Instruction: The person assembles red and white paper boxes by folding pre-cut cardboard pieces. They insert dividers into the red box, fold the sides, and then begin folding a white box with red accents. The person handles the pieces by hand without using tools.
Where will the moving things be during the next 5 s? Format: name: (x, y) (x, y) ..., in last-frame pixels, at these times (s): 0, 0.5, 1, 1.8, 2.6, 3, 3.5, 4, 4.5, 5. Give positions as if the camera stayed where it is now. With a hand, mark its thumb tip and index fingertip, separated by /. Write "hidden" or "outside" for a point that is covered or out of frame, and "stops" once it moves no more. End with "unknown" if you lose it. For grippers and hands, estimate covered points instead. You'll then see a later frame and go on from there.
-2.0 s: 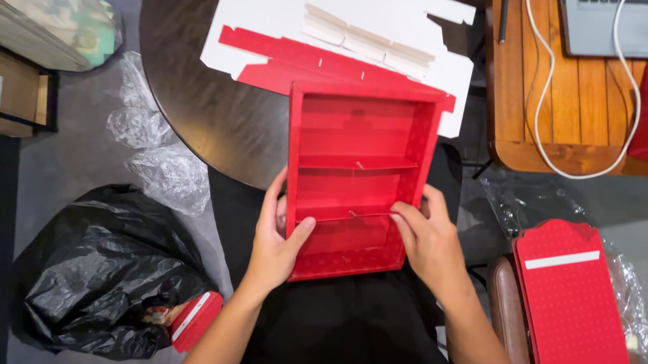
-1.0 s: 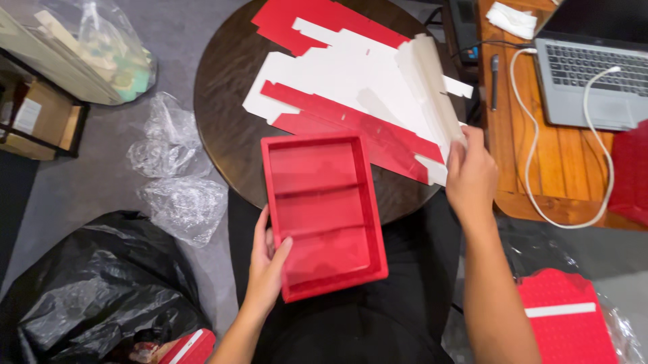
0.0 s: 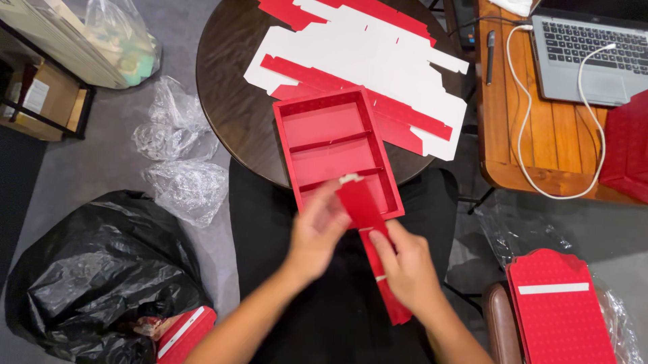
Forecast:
red cardboard box tray: (336, 157) (340, 166) (363, 161) (360, 164) (363, 163) (365, 162) (363, 163) stops
folded red and white divider strip: (375, 248) (430, 232) (354, 161) (364, 157) stops
left hand: (345, 215)/(341, 182) (309, 107)/(310, 95) (317, 135)/(323, 100) (332, 152)/(334, 148) (331, 152)/(335, 153) (340, 160)/(336, 152) (339, 162)/(337, 150) (343, 163)/(347, 151) (339, 160)/(335, 155) (347, 162)/(354, 147)
right hand: (377, 233)/(379, 232) (429, 216)/(418, 216) (380, 176)/(404, 171) (400, 167)/(406, 161) (402, 174)/(407, 167) (404, 175)/(407, 169) (401, 174)/(405, 168) (403, 172)/(406, 168) (395, 170)/(398, 163) (393, 170)/(395, 162)

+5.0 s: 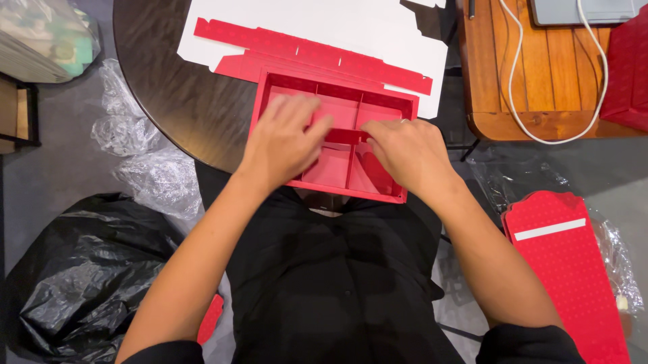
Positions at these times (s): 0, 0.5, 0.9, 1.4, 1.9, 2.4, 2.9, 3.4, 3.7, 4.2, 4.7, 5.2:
folded red and white divider strip: (339, 135) (329, 135) (331, 135) (341, 134) (343, 134) (343, 135) (343, 136) (344, 137) (344, 137) (332, 139) (320, 138) (321, 143)
left hand: (316, 141)/(321, 124) (361, 182)/(345, 163) (358, 178)/(351, 157) (339, 143)/(349, 129) (340, 142)/(346, 138) (343, 142)/(348, 137) (341, 143)/(347, 136) (340, 140)/(346, 133) (343, 140)/(341, 137) (351, 140)/(357, 118) (376, 152)/(376, 153) (379, 149)/(379, 148)
right hand: (370, 142)/(371, 132) (374, 140)/(371, 133) (371, 143)/(368, 131) (373, 140)/(365, 130) (372, 141)/(367, 134) (372, 145)/(367, 132) (391, 149)/(390, 137) (386, 149)/(387, 139) (386, 151)/(386, 143) (431, 134)/(431, 112) (393, 186)/(412, 141) (394, 186)/(412, 144)

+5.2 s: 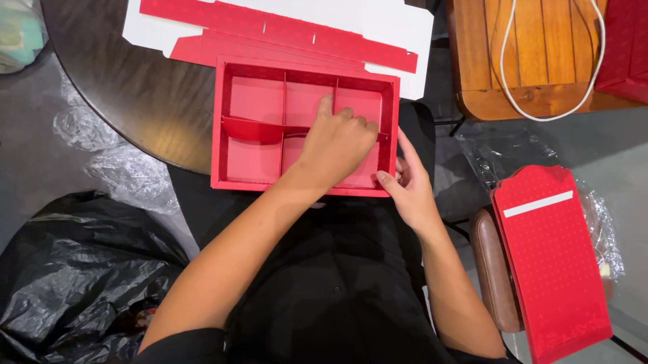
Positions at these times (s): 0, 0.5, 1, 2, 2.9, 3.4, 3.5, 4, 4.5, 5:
red cardboard box tray: (305, 125) (302, 128) (298, 132) (301, 136) (300, 137) (298, 136) (298, 135) (299, 137) (301, 134) (312, 144)
folded red and white divider strip: (298, 132) (295, 133) (290, 136) (299, 141) (301, 143) (294, 140) (294, 141) (284, 139) (282, 142) (300, 163)
left hand: (361, 137)/(361, 136) (367, 140)/(369, 138) (369, 142)/(373, 128) (308, 146)/(315, 136) (305, 148)/(313, 135) (255, 142)/(254, 121) (255, 146)/(245, 135) (278, 166)/(267, 160) (279, 167)/(270, 159) (279, 175)/(275, 180)
right hand: (378, 175)/(396, 128) (375, 175)/(394, 127) (373, 176)/(389, 130) (355, 130)/(331, 120) (327, 163)/(332, 126) (321, 162)/(325, 111) (317, 159)/(314, 110) (298, 146)/(273, 125) (293, 150)/(283, 122) (321, 171)/(314, 158)

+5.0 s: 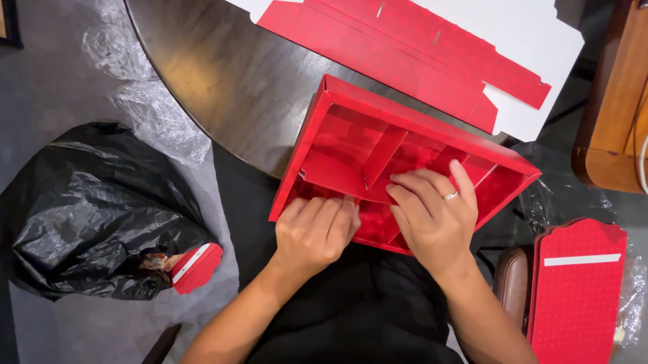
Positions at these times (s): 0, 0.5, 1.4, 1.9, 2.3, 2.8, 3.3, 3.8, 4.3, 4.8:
red cardboard box tray: (395, 172) (390, 171) (394, 170) (393, 172) (396, 191) (492, 249) (501, 256) (501, 255) (500, 249) (451, 237)
folded red and white divider strip: (375, 189) (381, 188) (377, 183) (374, 176) (373, 202) (487, 274) (497, 272) (501, 271) (498, 267) (442, 244)
left hand: (348, 198)/(344, 204) (343, 203)/(353, 183) (348, 169)/(345, 168) (317, 165)/(334, 125) (302, 181)/(312, 126) (348, 255)/(340, 192) (361, 260)/(347, 196) (363, 264)/(354, 199) (359, 265)/(354, 201) (334, 263)/(318, 195)
right hand: (393, 200)/(393, 187) (388, 190)/(389, 186) (383, 184)/(384, 180) (373, 184)/(381, 166) (358, 205)/(368, 178) (383, 255)/(381, 236) (386, 267)/(382, 247) (391, 264)/(385, 247) (393, 263)/(388, 249) (514, 314)/(558, 305)

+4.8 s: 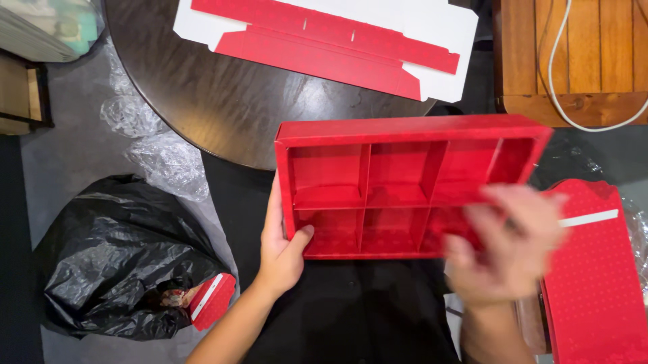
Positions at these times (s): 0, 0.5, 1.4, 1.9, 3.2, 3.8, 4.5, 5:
red cardboard box tray: (403, 189) (379, 202) (363, 200) (367, 215) (400, 204) (449, 219) outside hidden
folded red and white divider strip: (397, 197) (378, 212) (369, 205) (372, 215) (398, 207) (449, 219) outside hidden
left hand: (306, 231)/(281, 172) (291, 236)/(261, 183) (272, 216)/(254, 174) (277, 230)/(257, 188) (310, 207)/(295, 153) (373, 187)/(374, 137) (387, 143)/(384, 91) unknown
right hand: (446, 226)/(468, 201) (509, 234)/(500, 182) (434, 216)/(456, 189) (456, 216)/(458, 199) (483, 228)/(505, 170) (542, 281)/(550, 224) outside unknown

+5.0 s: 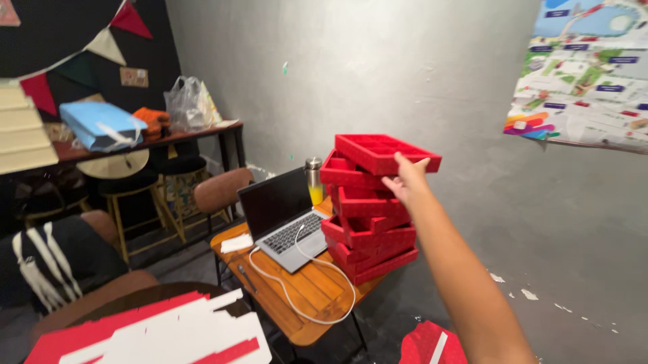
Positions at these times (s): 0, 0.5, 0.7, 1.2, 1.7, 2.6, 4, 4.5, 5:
large white and red die-cut box sheet: (172, 339) (172, 339) (172, 339) (142, 358) outside outside outside outside outside
flat red slotted divider card: hidden hidden hidden (157, 308) (157, 308) (157, 308) (148, 314) outside outside
right hand: (391, 141)/(433, 147) (407, 159)/(411, 160) (407, 191)/(407, 177) outside/(179, 346) outside outside (171, 304)/(174, 308) (174, 340)/(182, 294) (166, 349)/(184, 297)

